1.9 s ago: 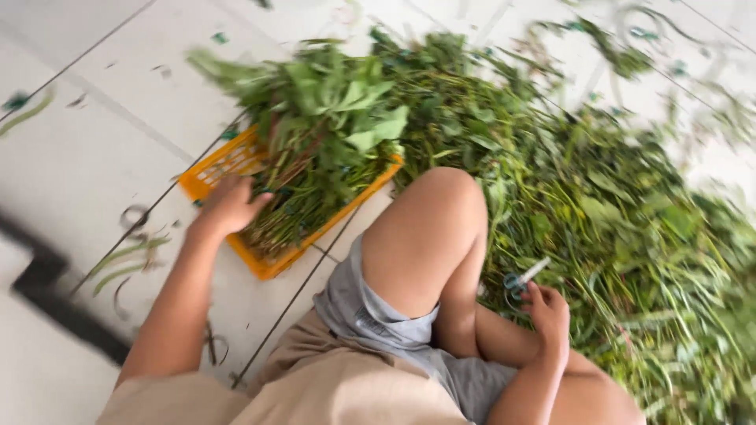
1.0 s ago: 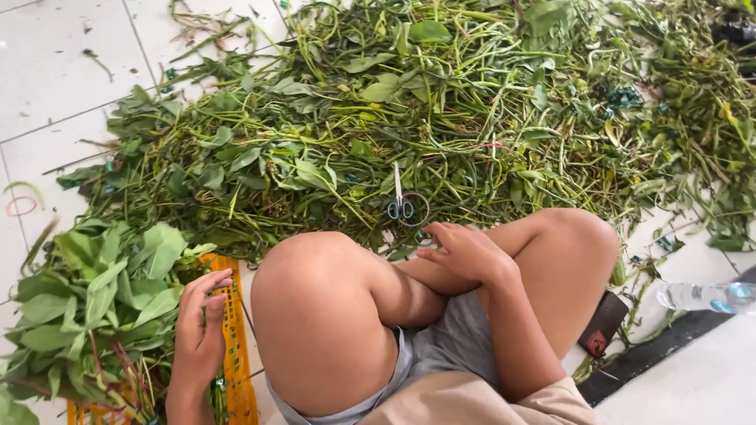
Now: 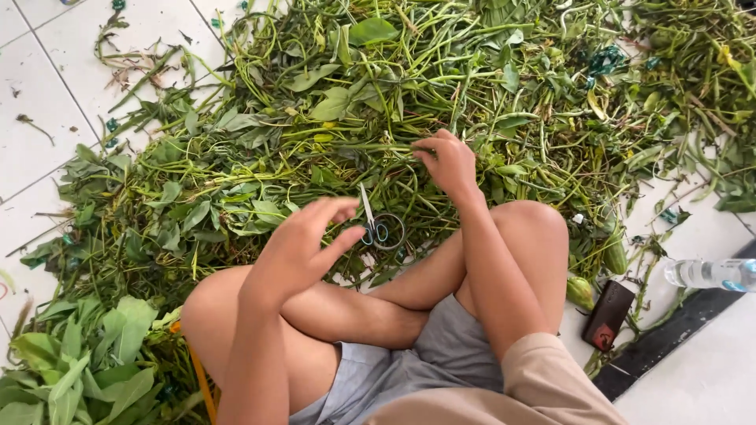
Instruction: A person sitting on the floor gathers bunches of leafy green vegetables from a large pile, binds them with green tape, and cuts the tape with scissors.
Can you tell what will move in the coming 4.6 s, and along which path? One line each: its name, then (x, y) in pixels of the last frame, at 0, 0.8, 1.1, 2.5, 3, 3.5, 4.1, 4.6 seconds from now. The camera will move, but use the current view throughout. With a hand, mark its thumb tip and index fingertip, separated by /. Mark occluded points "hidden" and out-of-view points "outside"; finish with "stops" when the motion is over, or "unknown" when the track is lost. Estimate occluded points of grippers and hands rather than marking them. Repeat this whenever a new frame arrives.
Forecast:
bunch of long green beans: (408, 150) (340, 159) (307, 150) (294, 120) (331, 134) (349, 155) (384, 155) (351, 144)
left hand: (356, 228)/(357, 204) (289, 164)/(301, 176) (208, 153)/(237, 164) (275, 158)/(289, 145) (329, 159)/(331, 164) (348, 164)/(354, 161) (356, 167)/(366, 165) (278, 155)/(279, 134)
right hand: (416, 153)/(418, 148) (398, 172)/(410, 167) (415, 164)/(421, 158) (442, 157)/(440, 146) (405, 171)/(396, 169) (363, 221)/(350, 226) (405, 161)/(397, 165) (381, 197)/(377, 199)

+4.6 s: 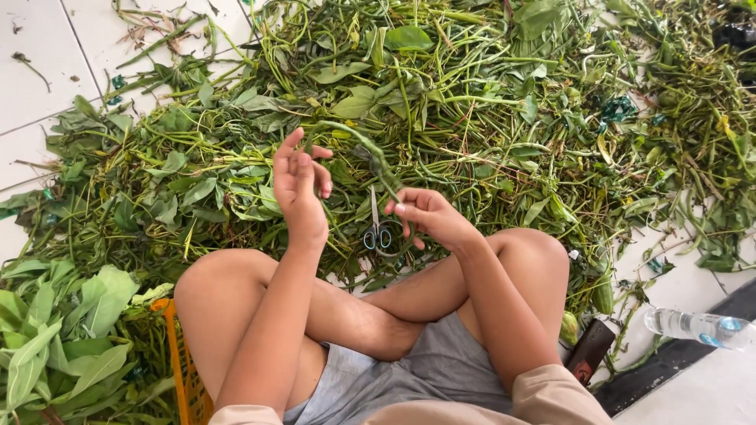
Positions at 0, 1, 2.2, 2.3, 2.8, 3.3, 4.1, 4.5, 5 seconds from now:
bunch of long green beans: (372, 151) (386, 170) (379, 194) (380, 194) (375, 189) (363, 190) (395, 179) (393, 184) (343, 169)
left hand: (305, 154)/(307, 134) (403, 211)/(391, 180) (385, 200)/(379, 191) (383, 197)/(380, 185) (383, 193)/(363, 197) (379, 192)/(348, 197) (412, 221)/(390, 194) (382, 205)/(389, 202) (354, 186)/(357, 184)
right hand: (397, 205)/(392, 207) (403, 183)/(399, 200) (388, 198)/(388, 197) (389, 198)/(388, 195) (396, 193)/(393, 172) (388, 200)/(379, 173) (406, 189)/(398, 155) (428, 164)/(405, 155) (416, 175)/(421, 170)

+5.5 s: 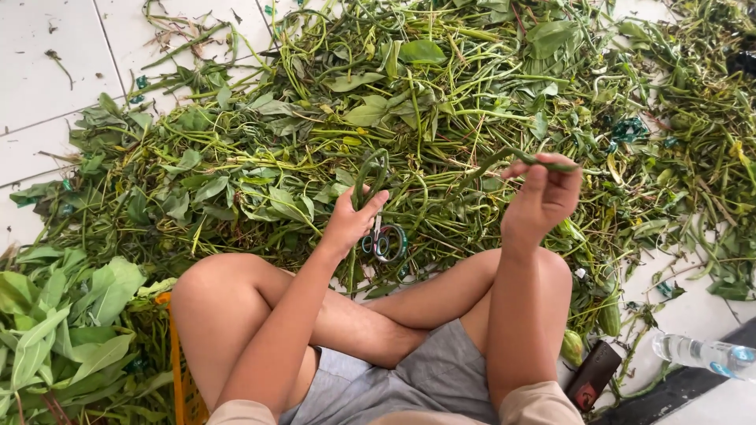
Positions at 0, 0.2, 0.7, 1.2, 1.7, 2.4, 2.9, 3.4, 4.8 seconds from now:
bunch of long green beans: (370, 177) (363, 180) (412, 209) (337, 183) (391, 199) (386, 175) (378, 182) (391, 188) (291, 146)
left hand: (383, 193)/(374, 202) (393, 199)/(375, 200) (428, 219)/(426, 211) (361, 171)/(358, 171) (400, 204)/(399, 193) (388, 202)/(393, 175) (381, 234)/(386, 165) (387, 252)/(398, 171) (304, 156)/(314, 164)
right hand: (540, 165)/(541, 158) (566, 196)/(566, 188) (534, 244)/(531, 238) (496, 176)/(504, 160) (411, 212)/(402, 202) (436, 190)/(443, 176) (398, 219)/(396, 185) (404, 196)/(410, 187) (355, 148)/(364, 142)

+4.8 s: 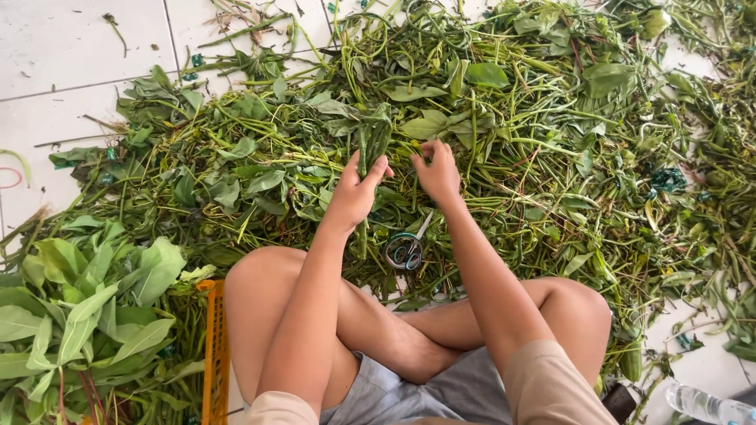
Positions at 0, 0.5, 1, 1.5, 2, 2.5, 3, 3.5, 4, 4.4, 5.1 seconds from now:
bunch of long green beans: (371, 148) (353, 147) (418, 175) (420, 179) (426, 186) (408, 170) (425, 185) (396, 171) (400, 175) (385, 181) (386, 171)
roll of green tape: (404, 251) (404, 251) (404, 251) (404, 251) (404, 251) (404, 251) (404, 251) (404, 251) (404, 251) (404, 251) (434, 217)
small scissors: (416, 241) (416, 241) (416, 241) (416, 241) (416, 241) (416, 241) (416, 241) (416, 241) (416, 236) (417, 232) (435, 217)
left hand: (384, 160)/(388, 167) (380, 147)/(368, 163) (442, 198)/(426, 184) (442, 198)/(430, 187) (446, 199)/(435, 191) (446, 199)/(430, 186) (458, 203)/(438, 188) (402, 164)/(411, 183) (421, 180)/(409, 185) (414, 180)/(398, 183) (409, 178)/(400, 184)
right hand: (414, 155)/(422, 150) (421, 150)/(429, 144) (492, 178)/(496, 173) (480, 210)/(483, 201) (448, 219)/(452, 211) (453, 207)/(465, 191) (430, 211)/(443, 190) (444, 207)/(440, 187) (430, 211)/(425, 202) (413, 236)/(419, 225) (444, 207)/(449, 200)

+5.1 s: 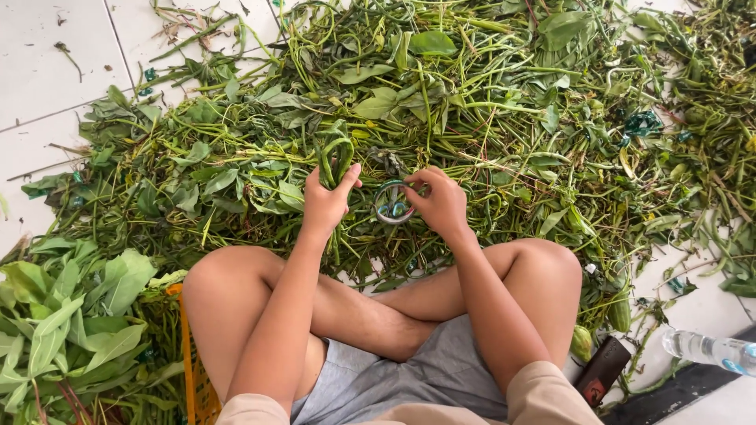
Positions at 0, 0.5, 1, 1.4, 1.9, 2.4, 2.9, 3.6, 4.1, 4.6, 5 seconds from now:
bunch of long green beans: (334, 163) (351, 169) (371, 182) (365, 177) (377, 182) (377, 179) (353, 170) (365, 180) (379, 179) (387, 178) (385, 178)
roll of green tape: (395, 203) (413, 178) (400, 180) (387, 188) (390, 199) (392, 193) (388, 187) (383, 210) (380, 214) hidden hidden
left hand: (358, 167)/(351, 175) (373, 175)/(371, 181) (393, 195)/(390, 190) (382, 188)/(381, 189) (389, 194)/(388, 197) (383, 191)/(385, 193) (367, 178)/(363, 193) (373, 215)/(360, 186) (379, 215)/(360, 180) (380, 211)/(369, 179) (380, 206)/(376, 179)
right hand: (404, 192)/(407, 184) (419, 171)/(424, 167) (407, 189)/(408, 176) (417, 182)/(420, 186) (403, 185)/(407, 180) (410, 182)/(412, 184) (444, 170)/(443, 170) (400, 197)/(400, 198) (383, 198)/(382, 202) stops

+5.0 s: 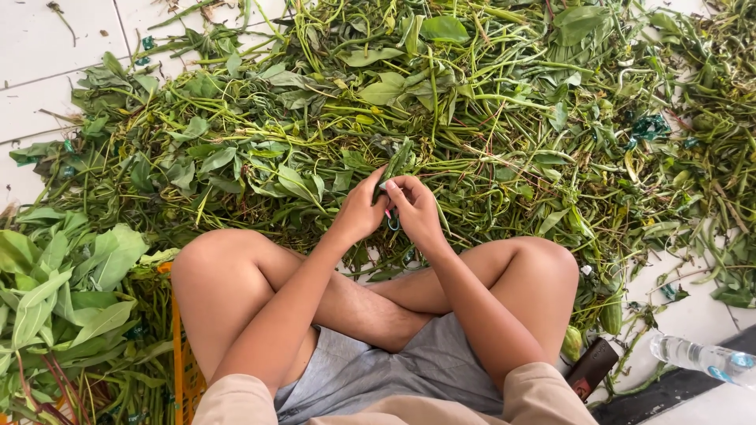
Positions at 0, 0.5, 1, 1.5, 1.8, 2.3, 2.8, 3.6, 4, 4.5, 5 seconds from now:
bunch of long green beans: (392, 169) (385, 183) (397, 169) (408, 177) (423, 193) (436, 215) (442, 217) (388, 183) (389, 163) (384, 147) (388, 148)
roll of green tape: hidden hidden (385, 210) (391, 213) (399, 189) (414, 184) (437, 176) (416, 168) (407, 179) (396, 177) (402, 180)
left hand: (385, 197)/(382, 169) (384, 193)/(374, 169) (382, 172)/(367, 172) (390, 178)/(375, 183) (405, 191)/(388, 194) (427, 211)/(406, 209) (441, 211)/(418, 209) (403, 198)/(384, 180) (386, 180)/(379, 176) (377, 157)/(380, 167) (375, 159)/(382, 173)
right hand: (391, 186)/(386, 191) (393, 183)/(381, 169) (431, 166)/(424, 149) (397, 197)/(392, 200) (403, 195)/(396, 197) (427, 180)/(412, 172) (466, 173)/(447, 163) (430, 173)/(426, 179) (419, 179)/(420, 195) (409, 186)/(398, 181) (415, 176)/(400, 177)

